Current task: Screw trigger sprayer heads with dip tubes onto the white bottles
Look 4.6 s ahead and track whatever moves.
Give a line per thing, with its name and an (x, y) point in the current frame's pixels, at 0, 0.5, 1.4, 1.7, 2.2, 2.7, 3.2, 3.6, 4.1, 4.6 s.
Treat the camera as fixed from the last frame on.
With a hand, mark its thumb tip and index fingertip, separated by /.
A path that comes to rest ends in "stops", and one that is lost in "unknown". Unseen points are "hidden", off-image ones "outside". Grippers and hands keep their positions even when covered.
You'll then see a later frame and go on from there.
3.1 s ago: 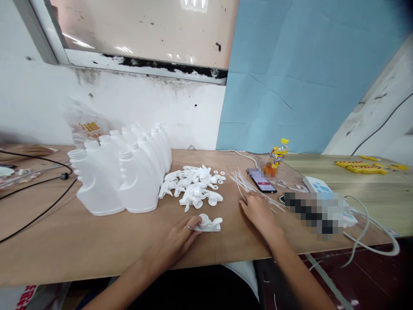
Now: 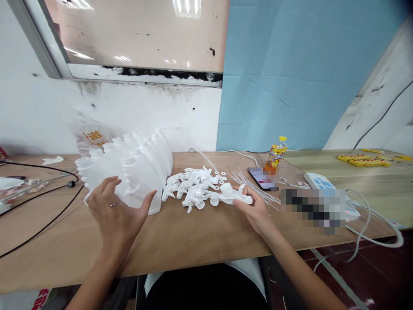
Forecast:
white trigger sprayer head: (235, 195) (271, 182) (238, 198) (229, 201) (228, 204) (228, 202) (228, 207) (220, 212) stops
white plastic bottle: (140, 185) (162, 193) (181, 214) (180, 215) (179, 217) (179, 216) (179, 220) (170, 224) stops
thin plastic dip tube: (208, 161) (237, 175) hidden hidden hidden hidden hidden hidden hidden hidden
left hand: (153, 193)/(122, 176) (167, 204)/(157, 188) (183, 227)/(199, 210) (181, 231)/(199, 213) (181, 231)/(200, 216) (178, 231)/(200, 217) (176, 232)/(199, 219) (195, 233)/(199, 210) (199, 228)/(206, 210) (205, 232)/(208, 203)
right hand: (234, 201)/(244, 200) (278, 183)/(276, 177) (242, 197)/(239, 190) (232, 200)/(228, 194) (223, 210)/(226, 199) (219, 216)/(224, 200) (216, 216)/(220, 215) (219, 212)/(221, 229) (214, 219)/(219, 234) (217, 222)/(220, 230)

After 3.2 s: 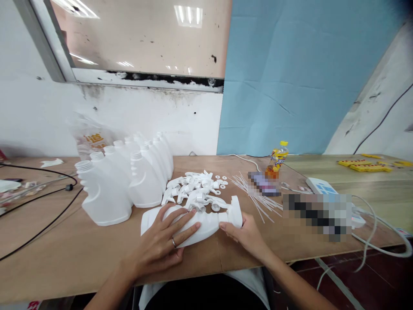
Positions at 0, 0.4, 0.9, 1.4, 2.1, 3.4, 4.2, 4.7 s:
white trigger sprayer head: (233, 214) (225, 218) (222, 215) (225, 214) hidden (243, 129) (238, 127) (237, 128)
white plastic bottle: (180, 226) (171, 230) (169, 229) (171, 227) (222, 213) (236, 151) (232, 148) (232, 149)
left hand: (177, 238)/(201, 225) (196, 240)/(201, 215) (200, 234)/(207, 215) (206, 238)/(210, 208) (211, 242)/(212, 217) (219, 252)/(220, 235) (217, 249)/(218, 235) (194, 222)/(198, 208)
right hand: (218, 222)/(222, 221) (221, 218)/(223, 235) (216, 225)/(221, 241) (219, 228)/(221, 237) (219, 241)/(220, 214) (238, 161)/(240, 159) (236, 161)/(235, 158) (228, 184)/(224, 182)

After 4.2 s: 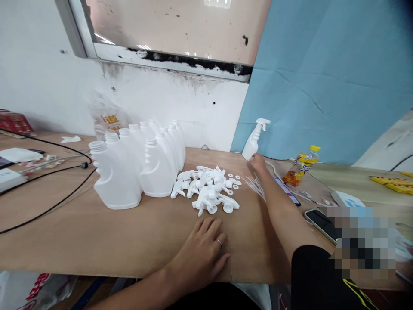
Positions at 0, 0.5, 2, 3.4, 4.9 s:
white trigger sprayer head: hidden (206, 206) (217, 230) stops
thin plastic dip tube: hidden hidden hidden (259, 188) (240, 186)
left hand: (227, 254)/(228, 239) (204, 220)/(210, 205) (212, 238)/(224, 227) (210, 237)/(223, 221) (210, 238)/(224, 220)
right hand: (252, 160)/(251, 157) (242, 184)/(238, 182) (224, 239)/(220, 233) (242, 213)/(238, 210) (220, 222)/(225, 230)

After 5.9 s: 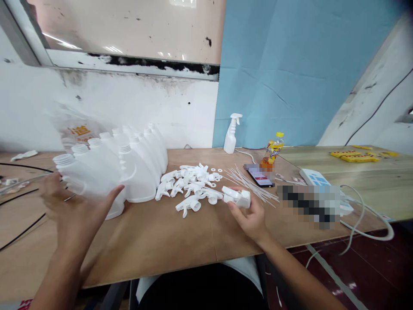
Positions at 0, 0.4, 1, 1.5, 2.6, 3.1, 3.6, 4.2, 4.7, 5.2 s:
white trigger sprayer head: (237, 197) (256, 186) (289, 179) (281, 180) (227, 202) (226, 202) (225, 204) (221, 209) (217, 213) (214, 211)
white plastic bottle: (90, 185) (111, 184) (142, 204) (144, 205) (172, 217) (172, 217) (172, 218) (164, 224) (155, 230) (152, 231)
thin plastic dip tube: (201, 187) (206, 189) (238, 174) (229, 181) hidden hidden hidden hidden hidden hidden
right hand: (230, 204)/(231, 191) (249, 190)/(244, 186) (290, 180)/(280, 180) (280, 179)/(272, 180) (217, 210)/(220, 199) (216, 207)/(220, 195) (214, 208)/(216, 198) (207, 217)/(212, 213) (270, 162)/(270, 166) (269, 164)/(270, 167)

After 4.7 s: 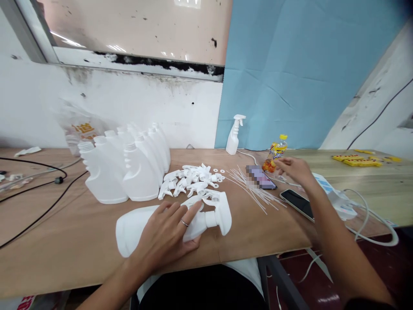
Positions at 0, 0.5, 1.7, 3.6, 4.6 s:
white trigger sprayer head: (221, 214) (217, 212) (220, 219) (221, 223) (221, 224)
left hand: (195, 229)/(201, 203) (193, 228)/(206, 199) (196, 231)/(208, 202) (197, 236)/(209, 205) (198, 235)/(210, 206)
right hand: (273, 164)/(272, 168) (271, 167)/(272, 169) (263, 171)/(257, 172) (268, 170)/(261, 171) (264, 172)/(257, 174)

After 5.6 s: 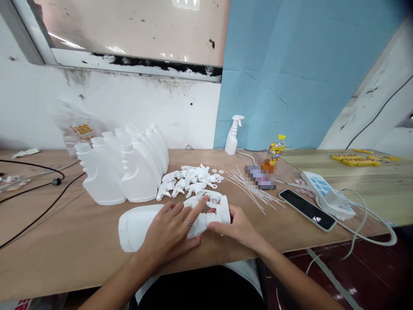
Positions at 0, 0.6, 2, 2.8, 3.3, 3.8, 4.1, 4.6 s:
white trigger sprayer head: (221, 214) (215, 211) (275, 128) (234, 121) (231, 121) stops
white plastic bottle: (162, 226) (159, 227) (233, 145) (228, 143) stops
white trigger sprayer head: hidden hidden (195, 207) (197, 210) (199, 218) (200, 219) (203, 221) (200, 219)
left hand: (197, 227)/(206, 197) (193, 228)/(203, 203) (199, 222)/(208, 210) (196, 226)/(199, 217) (195, 228)/(202, 217) (191, 216)/(199, 210) (194, 226)/(203, 218) (196, 224)/(199, 211)
right hand: (208, 226)/(210, 215) (204, 221)/(209, 213) (225, 151)/(234, 141) (225, 148)/(231, 143) (227, 152)/(230, 145) (226, 176)/(223, 178) (219, 177)/(215, 177) (220, 176)/(217, 178)

